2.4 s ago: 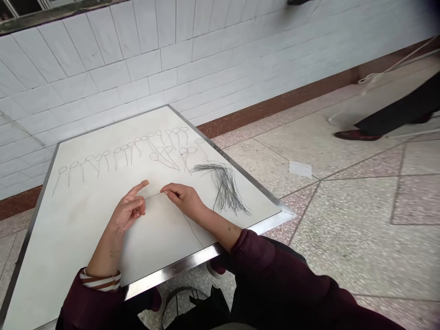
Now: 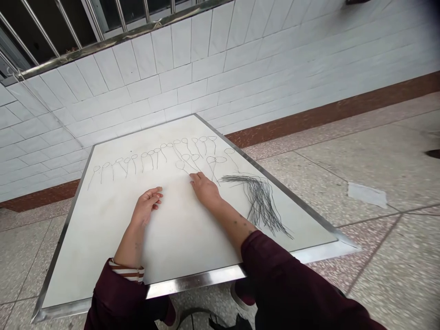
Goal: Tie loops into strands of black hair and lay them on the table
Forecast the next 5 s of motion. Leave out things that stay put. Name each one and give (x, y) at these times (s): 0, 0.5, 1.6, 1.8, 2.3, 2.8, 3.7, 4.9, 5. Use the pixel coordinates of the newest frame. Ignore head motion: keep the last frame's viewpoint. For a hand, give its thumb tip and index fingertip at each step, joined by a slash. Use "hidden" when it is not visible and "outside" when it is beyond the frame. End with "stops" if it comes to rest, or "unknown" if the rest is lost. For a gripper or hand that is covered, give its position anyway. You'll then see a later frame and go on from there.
black hair strand: (183, 167) (153, 184) (174, 202) (175, 203) (173, 200) (174, 198) (179, 193) (179, 196) (179, 199)
left hand: (161, 195)/(161, 189) (155, 190)/(153, 183) (173, 201)/(167, 183) (175, 200)/(169, 184) (168, 194)/(167, 185) (168, 194)/(168, 184) (169, 196)/(172, 184) (161, 193)/(163, 186) (170, 198)/(172, 190)
right hand: (193, 182)/(190, 178) (171, 197)/(171, 198) (171, 192)/(170, 192) (171, 192)/(173, 193) (171, 194)/(174, 195) (174, 190)/(171, 189) (180, 189)/(173, 188) (190, 198)/(182, 198) (187, 201)/(179, 200)

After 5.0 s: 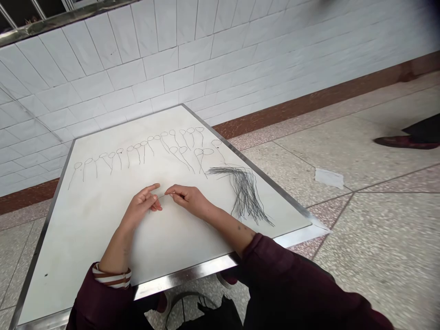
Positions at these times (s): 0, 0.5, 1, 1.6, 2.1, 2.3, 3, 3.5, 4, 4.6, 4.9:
black hair strand: (166, 194) (169, 199) (168, 198) (167, 194) (172, 186) (172, 188) (169, 195) (168, 199) (167, 196) (166, 193) (165, 197)
left hand: (157, 194)/(159, 185) (160, 204)/(165, 186) (157, 201)/(162, 182) (148, 195)/(151, 180) (145, 189)/(139, 175) (153, 191)/(151, 179) (155, 198)/(155, 183) (163, 201)/(164, 187) (161, 198)/(158, 183) (157, 195)/(154, 181) (161, 196)/(157, 182)
right hand: (174, 195)/(167, 195) (172, 203)/(167, 201) (171, 201)/(166, 200) (174, 197)/(169, 196) (181, 188)/(178, 187) (179, 192)/(175, 190) (179, 196)/(171, 195) (171, 201)/(170, 202) (169, 198)/(169, 197) (168, 200)/(170, 197) (166, 203)/(166, 203)

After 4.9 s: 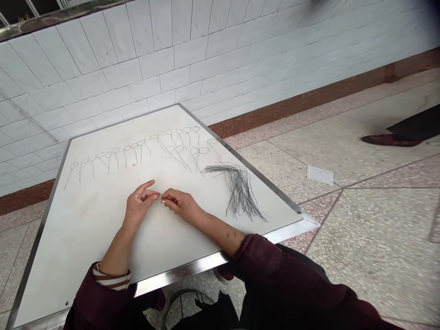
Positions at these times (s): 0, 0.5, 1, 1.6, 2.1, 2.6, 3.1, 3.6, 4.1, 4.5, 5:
black hair strand: (162, 196) (161, 196) (161, 196) (160, 196) (160, 196) (158, 200) (158, 199) (163, 199) (167, 202) (168, 204) (175, 197)
left hand: (158, 195)/(154, 181) (158, 192)/(155, 181) (158, 193)/(155, 182) (157, 192)/(154, 182) (153, 191)/(150, 182) (132, 187)/(127, 178) (159, 197)/(154, 183) (158, 193)/(153, 180) (160, 198)/(160, 186) (157, 207)/(159, 192) (128, 210)/(124, 195)
right hand: (163, 201)/(163, 202) (165, 199)/(165, 202) (167, 199)/(166, 204) (165, 199)/(164, 202) (165, 200)/(165, 203) (179, 215)/(179, 218) (160, 200)/(155, 196) (161, 197)/(158, 198) (164, 200)/(162, 203) (167, 201)/(162, 204) (177, 197)/(174, 197)

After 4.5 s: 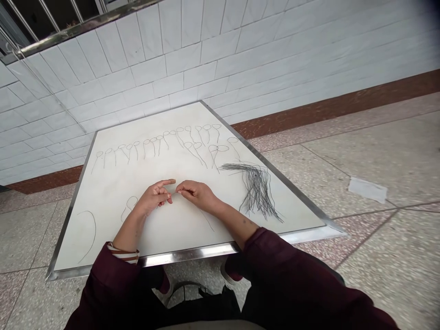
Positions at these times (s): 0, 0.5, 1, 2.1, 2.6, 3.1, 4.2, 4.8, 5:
black hair strand: (183, 193) (191, 187) (187, 209) (179, 224) (183, 227) (203, 227) (234, 215) (234, 210) (249, 189)
left hand: (173, 194)/(175, 182) (147, 193)/(144, 181) (164, 222)/(159, 200) (155, 233)/(163, 212) (164, 237)/(160, 211) (184, 233)/(193, 214) (199, 220)/(211, 204) (192, 220)/(201, 205) (172, 213)/(174, 198)
right hand: (182, 191)/(177, 193) (193, 187)/(189, 188) (188, 211)/(183, 209) (183, 223)/(176, 224) (184, 227)/(176, 226) (202, 230)/(191, 227) (236, 215)/(226, 214) (238, 208)/(228, 207) (254, 191)/(244, 191)

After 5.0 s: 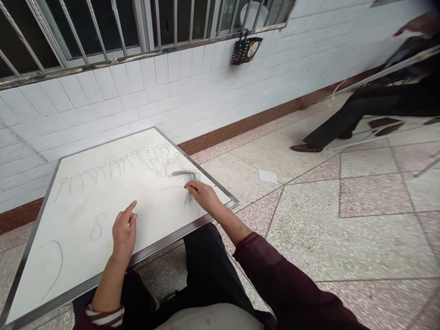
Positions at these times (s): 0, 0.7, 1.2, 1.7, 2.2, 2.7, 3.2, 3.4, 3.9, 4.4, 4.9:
black hair strand: (186, 187) (191, 171) hidden hidden hidden hidden hidden hidden hidden hidden hidden
black hair strand: (98, 226) (98, 226) (98, 226) (101, 232) (110, 240) (118, 243) (125, 230) (127, 230) (135, 234) (139, 244) (134, 229)
left hand: (135, 215)/(136, 203) (125, 232)/(128, 225) (92, 236)/(81, 225) (89, 241)/(83, 225) (94, 241)/(89, 229) (111, 240)/(105, 225) (123, 238)/(116, 224) (125, 238)/(118, 223) (128, 237)/(128, 221) (130, 248)/(135, 227) (121, 230)/(127, 213)
right hand: (188, 188)/(184, 189) (192, 171)/(189, 173) (157, 227)/(152, 229) (151, 232)/(147, 232) (120, 229)/(118, 233) (119, 247)/(121, 250) (127, 239)/(126, 237) (129, 236)/(127, 234) (139, 233)/(132, 225) (152, 239)/(144, 239) (151, 230)/(143, 228)

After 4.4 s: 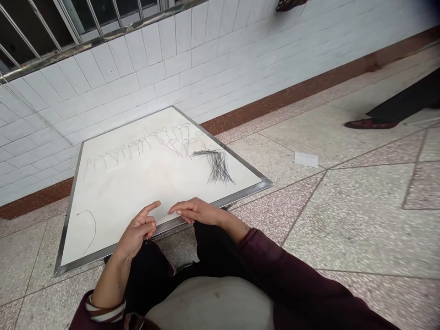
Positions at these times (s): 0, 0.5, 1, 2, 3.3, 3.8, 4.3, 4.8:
black hair strand: (164, 217) (159, 204) (166, 204) (165, 212) (170, 198) (166, 199) (166, 202) (167, 209)
left hand: (157, 219)/(159, 202) (147, 203)/(151, 189) (165, 202)/(166, 190) (154, 216)/(163, 202) (167, 197)/(170, 180) (164, 196)/(162, 181) (160, 195)/(157, 182) (151, 195)/(147, 183)
right hand: (177, 213)/(168, 214) (175, 205)/(166, 204) (174, 205)/(165, 202) (177, 207)/(170, 208) (174, 198)/(173, 199) (170, 203)/(168, 199) (169, 207)/(165, 198) (178, 201)/(172, 201)

